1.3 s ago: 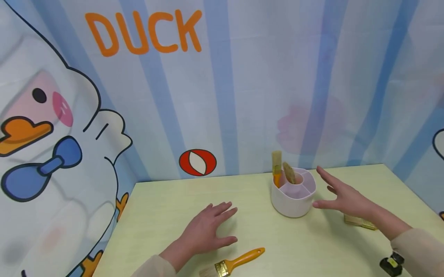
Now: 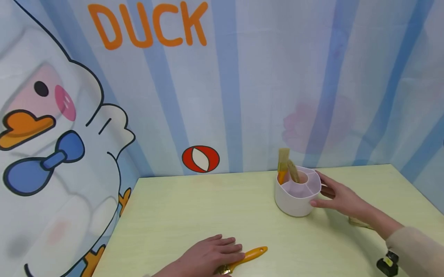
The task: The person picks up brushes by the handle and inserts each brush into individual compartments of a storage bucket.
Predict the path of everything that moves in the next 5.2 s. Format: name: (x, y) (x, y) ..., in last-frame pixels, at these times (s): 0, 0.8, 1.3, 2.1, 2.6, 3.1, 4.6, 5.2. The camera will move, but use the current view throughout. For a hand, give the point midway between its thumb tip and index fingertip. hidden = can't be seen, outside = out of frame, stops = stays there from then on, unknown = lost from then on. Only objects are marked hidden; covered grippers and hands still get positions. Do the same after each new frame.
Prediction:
paintbrush with orange handle: (238, 261) (238, 249) (238, 238) (235, 230) (234, 229) (237, 231) (241, 230) (238, 226)
left hand: (241, 256) (236, 243) (233, 230) (239, 224) (236, 222) (239, 225) (241, 220) (240, 219)

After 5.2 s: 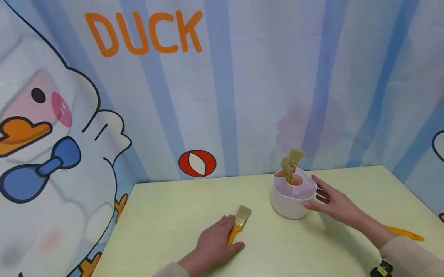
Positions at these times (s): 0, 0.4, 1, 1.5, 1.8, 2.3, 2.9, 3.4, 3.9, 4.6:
paintbrush with orange handle: (235, 229) (235, 230) (235, 230) (235, 230) (236, 230) (236, 229) (239, 221) (251, 197) (265, 172) (273, 159)
left hand: (237, 223) (235, 223) (235, 223) (234, 222) (235, 221) (235, 221) (237, 215) (248, 193) (260, 168) (268, 154)

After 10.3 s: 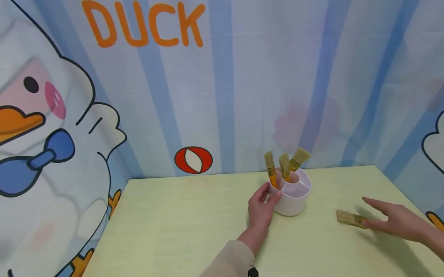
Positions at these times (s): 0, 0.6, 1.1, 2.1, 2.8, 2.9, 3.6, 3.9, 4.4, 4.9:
paintbrush with orange handle: (368, 223) (368, 222) (366, 223) (352, 203) (329, 171) (325, 167) (307, 165) (308, 171) (307, 181) (294, 189)
right hand: (350, 204) (352, 215) (355, 217) (340, 197) (320, 167) (316, 164) (303, 162) (302, 168) (300, 178) (295, 180)

